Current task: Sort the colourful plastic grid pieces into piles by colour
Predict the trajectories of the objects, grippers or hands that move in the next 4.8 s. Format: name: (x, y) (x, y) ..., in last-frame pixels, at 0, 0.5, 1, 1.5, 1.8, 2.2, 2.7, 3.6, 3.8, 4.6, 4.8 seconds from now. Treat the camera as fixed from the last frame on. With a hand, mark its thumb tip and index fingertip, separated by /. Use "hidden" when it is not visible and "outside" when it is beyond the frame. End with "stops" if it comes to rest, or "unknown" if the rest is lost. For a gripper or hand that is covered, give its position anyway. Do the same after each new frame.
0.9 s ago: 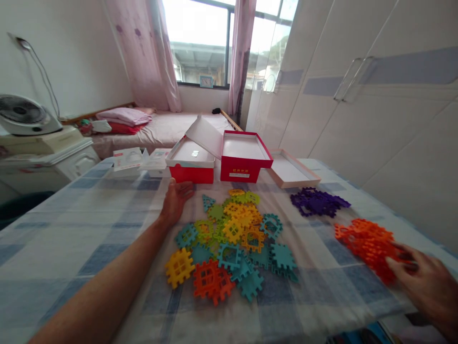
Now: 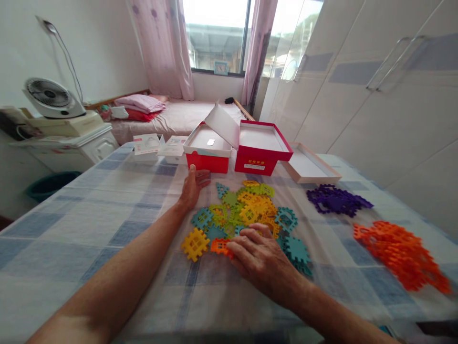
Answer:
bunch of orange grid pieces: (223, 248) (268, 209) (380, 249) (385, 246) hidden hidden hidden hidden hidden hidden hidden
teal piece with round hole: (286, 219) (286, 219) (286, 219) (286, 219) (290, 218) (304, 249) (295, 259) (288, 248) (288, 250) (413, 202) (385, 207)
solid teal square piece: (297, 249) (297, 249) (297, 249) (297, 249) (297, 249) (297, 249) (302, 265) (295, 257) (295, 260) (418, 207) (392, 212)
right hand: (233, 256)/(228, 251) (284, 204)/(270, 209) (388, 249)/(378, 240) (310, 220)/(305, 206) (287, 223)/(286, 210) (315, 244)/(304, 242) (289, 271)/(293, 246) (286, 259)/(275, 237) (283, 258)/(273, 235) (395, 198)/(397, 207) (374, 203)/(375, 212)

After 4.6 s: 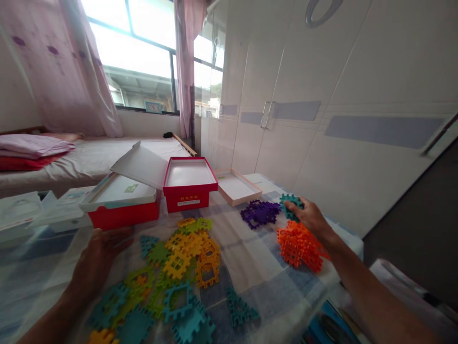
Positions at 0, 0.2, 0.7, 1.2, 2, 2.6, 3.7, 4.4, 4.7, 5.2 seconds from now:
teal piece with round hole: (291, 204) (280, 213) (228, 218) (215, 223) (217, 223) (217, 223) hidden hidden hidden hidden
solid teal square piece: (291, 209) (282, 217) (228, 221) (215, 226) (219, 225) (219, 225) hidden hidden hidden hidden
long teal triangle piece: (240, 309) (240, 309) (240, 309) (240, 309) (240, 309) (217, 311) (220, 216) hidden hidden hidden
stack of teal square pieces: (193, 325) (193, 325) (193, 325) (193, 325) (193, 325) (193, 325) (219, 219) (211, 225) hidden hidden
teal square frame piece: (178, 299) (178, 299) (178, 299) (178, 299) (178, 299) (178, 299) (178, 299) (167, 318) (169, 294) outside
solid teal square piece: (135, 327) (135, 327) (135, 327) (135, 327) (135, 327) (135, 327) (135, 327) (135, 327) (135, 327) outside
left hand: (104, 227)/(123, 232) (106, 227)/(123, 231) (103, 227)/(125, 232) (101, 228)/(127, 232) (108, 229)/(134, 233) (110, 229)/(136, 234) stops
right hand: (283, 204)/(288, 209) (275, 211)/(280, 217) (223, 214)/(227, 222) (214, 220)/(213, 214) (197, 262)/(198, 251) (221, 326)/(218, 304) (219, 217)/(221, 208) outside/(163, 321) (179, 298)/(172, 306) outside/(139, 324)

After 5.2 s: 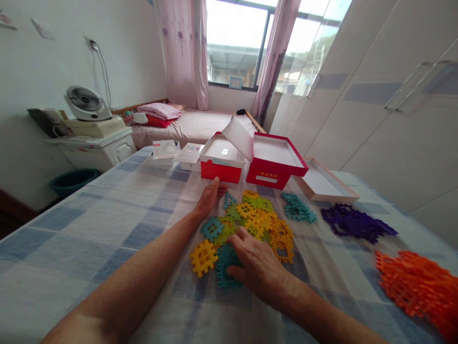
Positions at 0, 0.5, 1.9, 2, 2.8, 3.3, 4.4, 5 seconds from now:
teal square frame piece: (229, 263) (235, 229) (298, 203) (297, 203) (301, 204) hidden hidden hidden
solid teal square piece: (228, 269) (236, 233) (298, 208) (297, 208) (302, 207) hidden hidden hidden
teal window grid piece: (212, 228) (212, 228) (296, 200) (294, 200) (299, 201) hidden hidden hidden
small teal triangle piece: (229, 202) (229, 202) (229, 202) (229, 202) (229, 202) (222, 203) (300, 200) hidden
right hand: (234, 268)/(230, 251) (239, 231)/(236, 227) (305, 195)/(306, 194) (305, 197)/(306, 196) (241, 215)/(236, 209) (222, 207)/(225, 201) (281, 226)/(278, 211) (286, 252)/(279, 227)

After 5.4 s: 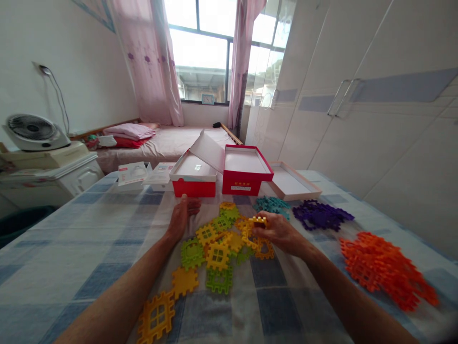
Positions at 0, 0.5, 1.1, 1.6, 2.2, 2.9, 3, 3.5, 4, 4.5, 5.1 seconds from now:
bunch of yellow grid pieces: (256, 223) (243, 223) (243, 223) (264, 246) (273, 254) (309, 271) (309, 271) (309, 271) hidden hidden hidden
yellow piece with arch opening: (263, 249) (263, 249) (263, 249) (273, 268) (282, 269) (302, 282) stops
bunch of yellow window pieces: (218, 254) (218, 254) (218, 254) (218, 254) (218, 254) (218, 254) (218, 254) (223, 251) (258, 229) (305, 254) (308, 256)
right hand: (253, 229)/(253, 227) (244, 231)/(245, 221) (246, 226)/(243, 213) (274, 261)/(259, 236) (281, 261)/(271, 235) (319, 259)/(314, 235) (311, 253)/(306, 234) (223, 260)/(227, 239) (259, 225)/(258, 225) (306, 256)/(301, 244) (207, 241)/(202, 230)

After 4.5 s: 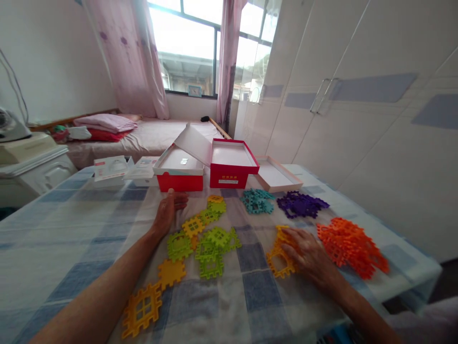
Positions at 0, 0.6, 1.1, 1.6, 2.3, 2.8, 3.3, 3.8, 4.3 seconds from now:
yellow lattice piece: (193, 226) (192, 227) (194, 231) (214, 198) (288, 216) (273, 228) hidden hidden hidden
small yellow grid piece: (215, 199) (215, 199) (215, 199) (212, 196) (285, 214) (273, 226) hidden hidden hidden
yellow grid piece: hidden hidden hidden (203, 218) (203, 218) (203, 218) (203, 219) (204, 212) (188, 242)
right hand: (288, 241)/(284, 231) (195, 233)/(191, 222) (197, 238)/(194, 224) (212, 201)/(215, 198) (287, 220)/(286, 214) (260, 225)/(257, 217) (212, 220)/(203, 215) (208, 217)/(207, 203) (191, 255)/(189, 240)

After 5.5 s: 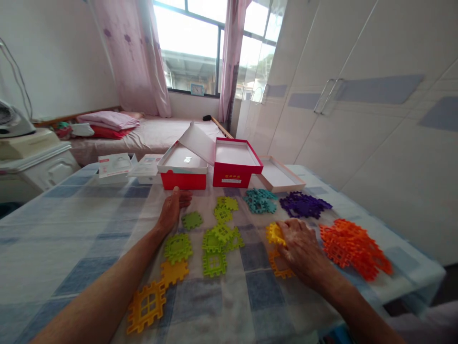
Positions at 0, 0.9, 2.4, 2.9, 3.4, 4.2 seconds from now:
yellow window grid piece: (147, 306) (139, 311) (268, 238) (279, 236) hidden hidden
solid yellow square piece: (174, 271) hidden (271, 242) (282, 239) hidden hidden
green lattice piece: (177, 247) (177, 247) (177, 247) (185, 238) (207, 223) (208, 227)
small solid green piece: (192, 220) (192, 220) (192, 220) (192, 220) (205, 211) (206, 211)
green square frame piece: (214, 263) (214, 263) (214, 263) (214, 263) (222, 238) (223, 238)
left hand: (175, 187)/(189, 197) (175, 187)/(190, 196) (182, 189)/(192, 196) (191, 246)/(187, 219) (211, 219)/(211, 213) (204, 207)/(202, 201)
right hand: (281, 240)/(275, 226) (141, 328)/(143, 292) (263, 243)/(270, 229) (231, 279)/(237, 235) (229, 247)/(227, 225) (228, 252)/(223, 237)

